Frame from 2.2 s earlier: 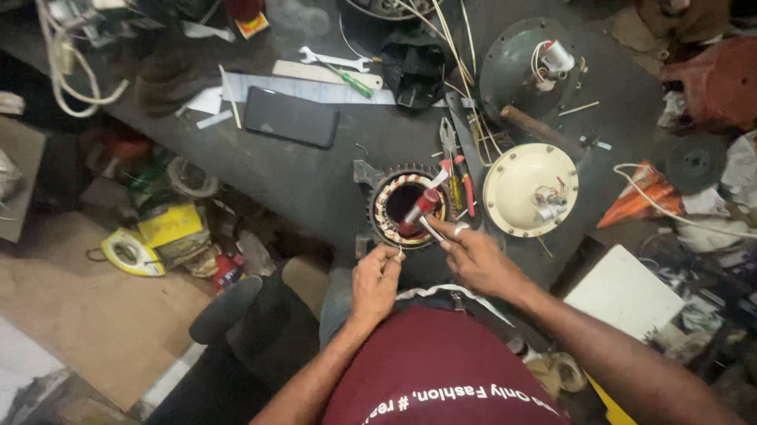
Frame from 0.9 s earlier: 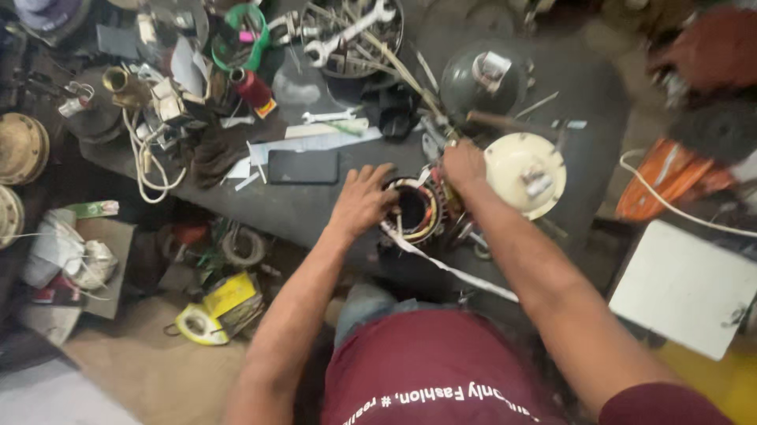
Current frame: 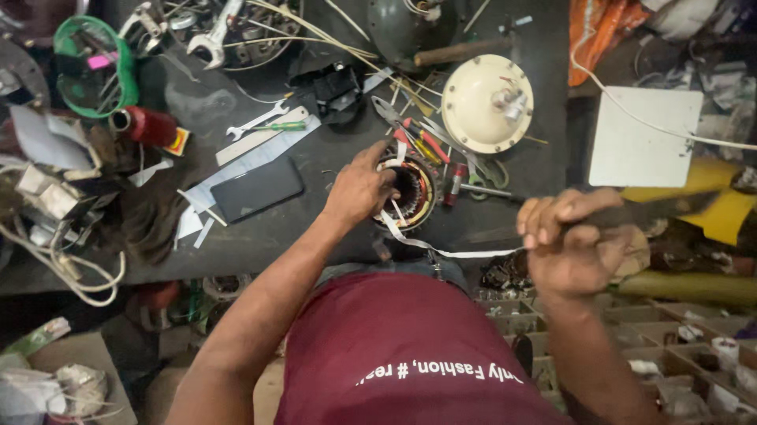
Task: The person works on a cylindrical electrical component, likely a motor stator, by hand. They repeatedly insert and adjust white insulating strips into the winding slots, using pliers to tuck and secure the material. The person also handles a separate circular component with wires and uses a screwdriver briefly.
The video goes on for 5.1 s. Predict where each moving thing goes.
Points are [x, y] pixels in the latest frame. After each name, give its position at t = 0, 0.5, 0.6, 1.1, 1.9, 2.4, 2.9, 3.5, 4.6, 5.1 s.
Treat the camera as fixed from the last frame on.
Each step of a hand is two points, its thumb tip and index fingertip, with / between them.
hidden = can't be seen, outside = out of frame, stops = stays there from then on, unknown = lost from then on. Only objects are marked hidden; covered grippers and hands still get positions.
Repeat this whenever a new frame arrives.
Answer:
long dark flat metal blade: [633, 213] [473, 243] [457, 279] [437, 224] [481, 134] [457, 146] [435, 126] stops
long white binding tape: [444, 251] [437, 250] [399, 236] [405, 241] [445, 257] [458, 274] [430, 259] [450, 266] [425, 253] [445, 254]
left hand: [395, 197]/[389, 182] [392, 197]/[385, 182] [391, 197]/[384, 182] [390, 196]/[385, 180] [389, 195]/[384, 178] [401, 238]/[389, 245] [455, 287]/[453, 284] [424, 259]/[431, 253] [434, 262]/[425, 260] [419, 262]/[414, 255]
right hand: [585, 228]/[567, 219] [494, 256]/[496, 249] [432, 286]/[445, 278] [423, 204]/[435, 229] [451, 144]/[465, 166] [454, 158]/[467, 137] [440, 254]/[434, 249] [455, 260]/[450, 247] [436, 240]/[429, 244] [436, 218]/[435, 218]

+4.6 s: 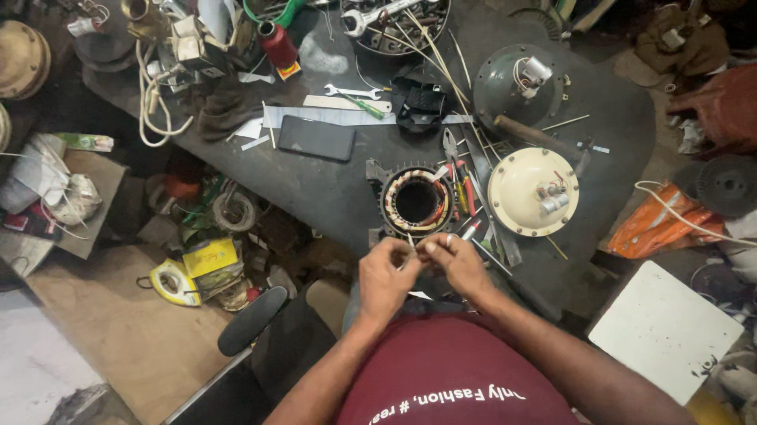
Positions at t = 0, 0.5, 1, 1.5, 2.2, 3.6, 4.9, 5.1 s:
long white binding tape: [413, 248] [427, 262] [411, 252] [415, 256] [414, 251] [420, 239] [547, 340] [533, 342]
left hand: [415, 253]/[409, 249] [403, 252]/[403, 247] [406, 257]/[409, 241] [409, 252]/[411, 245] [410, 256]/[415, 249] [413, 231]/[420, 225] [432, 224]/[439, 219] [438, 222]/[444, 217]
right hand: [428, 247]/[421, 249] [439, 231]/[438, 232] [415, 274]/[416, 271] [424, 269]/[422, 259] [422, 241]/[414, 232] [441, 226]/[432, 214] [584, 329]/[569, 337] [578, 325]/[567, 326]

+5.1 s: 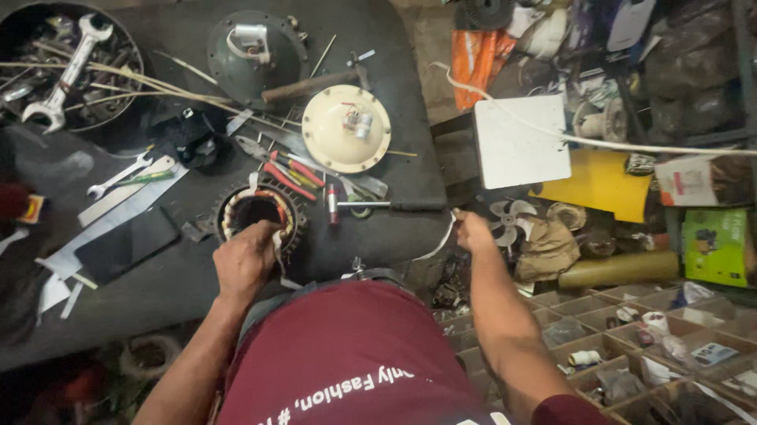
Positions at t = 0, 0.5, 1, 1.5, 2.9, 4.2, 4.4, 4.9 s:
long white binding tape: [438, 248] [396, 253] [287, 263] [260, 252] [285, 276] [276, 270] [274, 269] [288, 272]
left hand: [276, 235]/[279, 226] [279, 247]/[282, 229] [268, 257]/[267, 238] [260, 260]/[257, 248] [284, 279]/[284, 265] [275, 274]/[277, 264] stops
right hand: [465, 200]/[461, 205] [408, 204]/[398, 200] [277, 219]/[265, 216] [274, 235]/[256, 233] [302, 237]/[288, 235] [282, 232]/[267, 228] [280, 233]/[266, 229] [280, 242]/[282, 238]

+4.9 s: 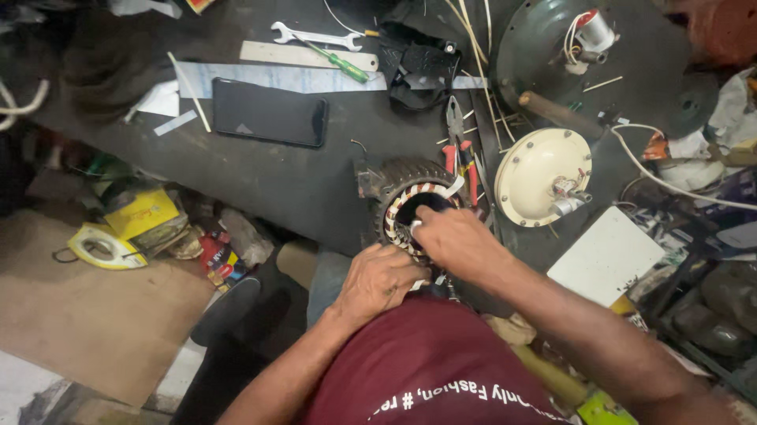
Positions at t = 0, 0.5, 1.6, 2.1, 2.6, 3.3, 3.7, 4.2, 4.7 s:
long white binding tape: [422, 283] [458, 269] [459, 272] [466, 266] [465, 265] [479, 255] [468, 229] [453, 217] [449, 208]
yellow-handled screwdriver: [470, 177] [470, 177] [470, 177] [470, 177] [470, 177] [470, 177] [470, 157] [490, 191] [460, 256]
left hand: [415, 280]/[425, 275] [403, 285]/[415, 280] [405, 289]/[415, 283] [394, 280]/[414, 270] [403, 249]/[403, 239] [421, 253]/[433, 244] [413, 233]/[436, 225] [401, 210]/[419, 207] [404, 212]/[420, 212]
right hand: [428, 243]/[428, 238] [427, 221]/[420, 211] [427, 228]/[417, 225] [422, 222]/[413, 210] [427, 217]/[403, 203] [523, 160]/[511, 131] [465, 169]/[467, 159] [492, 202]/[500, 196] [471, 254]/[476, 242]

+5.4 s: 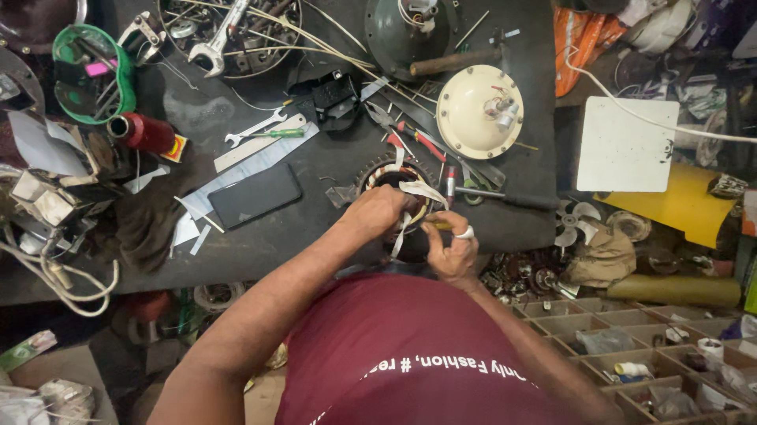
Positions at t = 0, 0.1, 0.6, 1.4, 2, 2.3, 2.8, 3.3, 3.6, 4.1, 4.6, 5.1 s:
long white binding tape: [426, 192] [423, 193] [419, 191] [436, 206] [421, 216] [422, 220] [420, 216] [401, 236] [422, 242] [432, 244] [523, 214] [509, 210]
yellow-handled screwdriver: [436, 224] [436, 222] [441, 206] [494, 190] stops
left hand: [397, 218]/[410, 210] [398, 218]/[409, 211] [396, 218]/[406, 211] [396, 216]/[408, 209] [396, 217]/[408, 210] [398, 215]/[410, 207] [403, 217]/[415, 206] [398, 215]/[405, 204] [391, 227]/[400, 215] [400, 231]/[408, 223] [405, 221]/[401, 216] [435, 224]/[427, 234]
right hand: [426, 225]/[440, 216] [426, 222]/[438, 212] [437, 196]/[452, 183] [450, 252]/[437, 241] [416, 240]/[442, 216] [441, 251]/[419, 246] [438, 238]/[414, 229] [423, 235]/[407, 234] [450, 220]/[450, 218] [463, 234]/[469, 212] [627, 199]/[623, 172] [438, 256]/[427, 218]

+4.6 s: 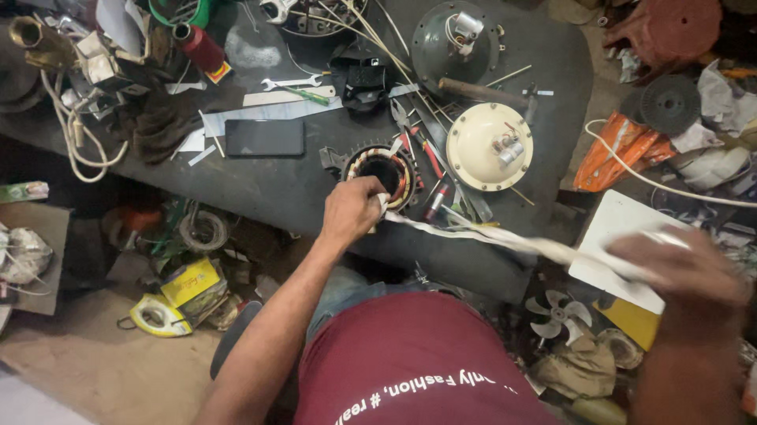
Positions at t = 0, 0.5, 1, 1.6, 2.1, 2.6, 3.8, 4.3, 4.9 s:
long white binding tape: [485, 235] [474, 227] [412, 203] [419, 214] [426, 223] [427, 222] [428, 229] [425, 227] [417, 228]
yellow-handled screwdriver: [483, 226] [483, 226] [483, 226] [483, 226] hidden hidden [481, 192] [476, 197] [487, 203]
left hand: [381, 198]/[380, 194] [401, 204]/[393, 215] [388, 189]/[392, 175] [386, 233]/[387, 221] [365, 222]/[369, 215] [378, 237]/[382, 228] [366, 247]/[372, 238] [364, 244]/[372, 233] [373, 247]/[375, 240]
right hand: [585, 259]/[593, 236] [397, 243]/[403, 208] [399, 223]/[389, 223] [412, 232]/[400, 231] [457, 213]/[450, 205] [472, 213]/[475, 208] [476, 201]/[478, 171] [493, 183]/[492, 175] [484, 203]/[486, 186]

